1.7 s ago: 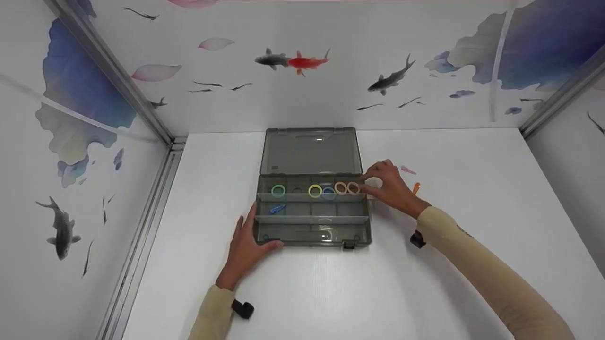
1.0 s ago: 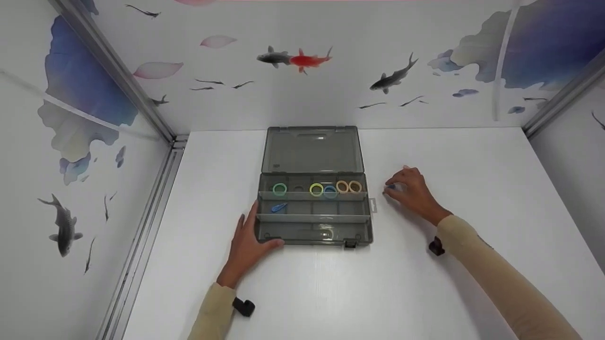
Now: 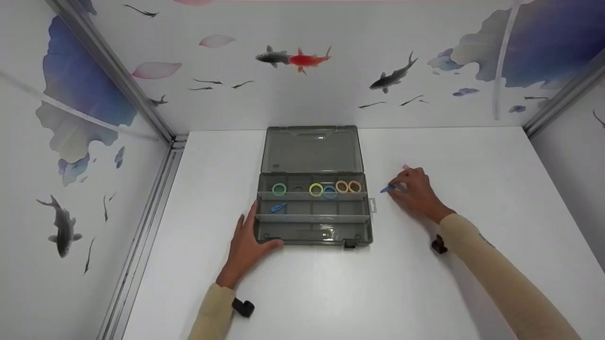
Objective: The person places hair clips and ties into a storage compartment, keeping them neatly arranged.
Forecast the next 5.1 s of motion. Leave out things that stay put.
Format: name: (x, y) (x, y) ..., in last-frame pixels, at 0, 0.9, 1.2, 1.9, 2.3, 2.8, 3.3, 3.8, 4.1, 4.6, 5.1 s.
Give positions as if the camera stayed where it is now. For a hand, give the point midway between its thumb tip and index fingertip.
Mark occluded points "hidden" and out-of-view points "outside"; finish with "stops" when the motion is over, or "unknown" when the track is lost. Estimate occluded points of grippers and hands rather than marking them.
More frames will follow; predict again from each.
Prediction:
blue hair clip: (387, 190) (388, 185) (388, 182) (371, 182) (357, 183) hidden hidden hidden hidden hidden hidden
right hand: (392, 190) (397, 189) (396, 186) (377, 186) (362, 187) (347, 188) (333, 192) (320, 196) (312, 199) (301, 205) (294, 210)

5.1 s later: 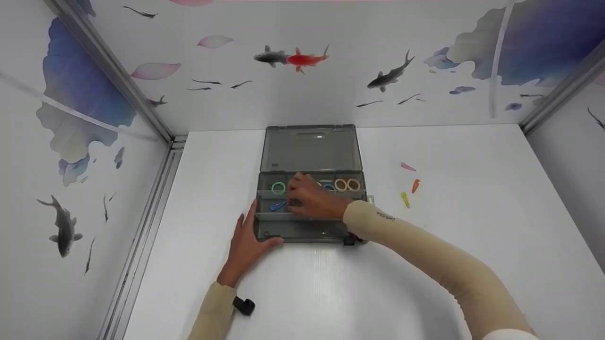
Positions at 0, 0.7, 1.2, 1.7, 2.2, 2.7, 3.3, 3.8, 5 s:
right hand: (293, 208) (291, 207) (310, 199) (328, 196) (360, 194) (394, 194) (410, 203) stops

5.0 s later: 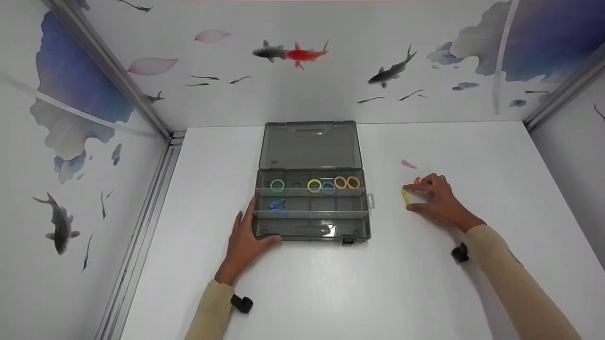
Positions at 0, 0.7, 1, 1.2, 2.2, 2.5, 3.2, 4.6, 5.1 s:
yellow hair clip: (406, 196) (407, 194) (405, 189) (403, 187) (360, 188) (345, 190) (322, 194) (298, 199) (292, 200)
right hand: (409, 199) (410, 196) (410, 190) (405, 189) (361, 191) (348, 193) (327, 198) (303, 203) (297, 202)

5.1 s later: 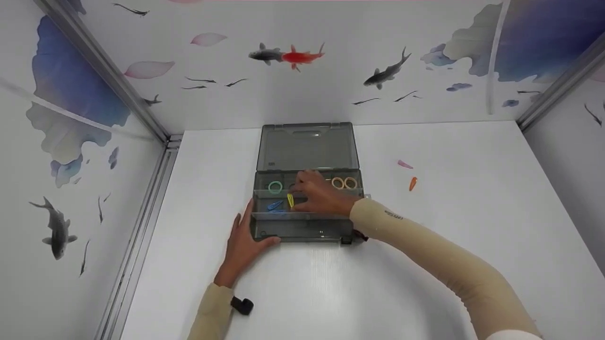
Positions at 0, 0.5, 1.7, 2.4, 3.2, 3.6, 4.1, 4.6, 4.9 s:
right hand: (295, 204) (298, 200) (354, 186) (391, 181) (415, 184) stops

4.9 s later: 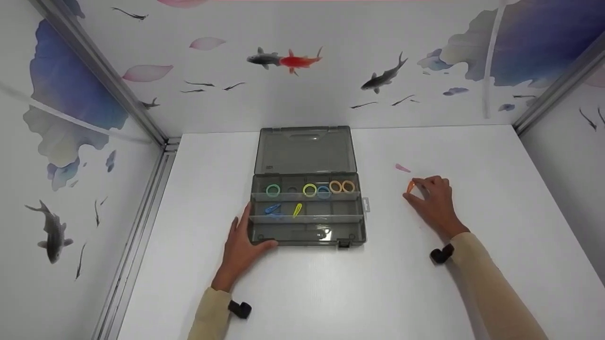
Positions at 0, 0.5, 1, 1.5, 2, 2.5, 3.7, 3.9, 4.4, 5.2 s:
orange hair clip: (410, 188) (410, 188) (407, 191) (396, 191) (375, 192) (358, 191) (331, 196) (325, 197) (314, 199) (301, 201)
right hand: (411, 188) (411, 189) (408, 193) (397, 193) (377, 194) (360, 193) (333, 200) (328, 201) (317, 204) (303, 206)

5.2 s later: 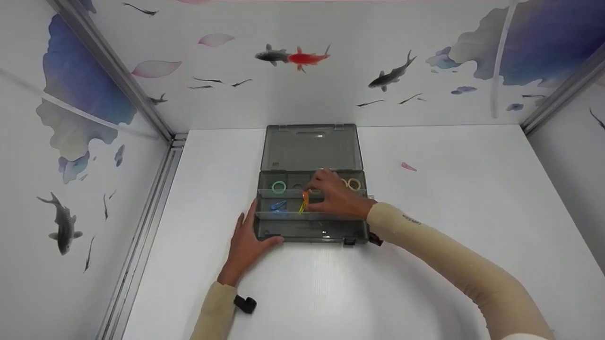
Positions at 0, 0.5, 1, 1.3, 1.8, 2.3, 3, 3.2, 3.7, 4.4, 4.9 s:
pink hair clip: (408, 167) (408, 167) (408, 167) (408, 167) (408, 167) (408, 167) (409, 166) (408, 165) (409, 166) (394, 168) (376, 173)
right hand: (309, 202) (304, 203) (324, 186) (348, 175) (383, 165) (399, 164) (407, 166) (407, 166) (406, 166) (394, 170) (374, 177)

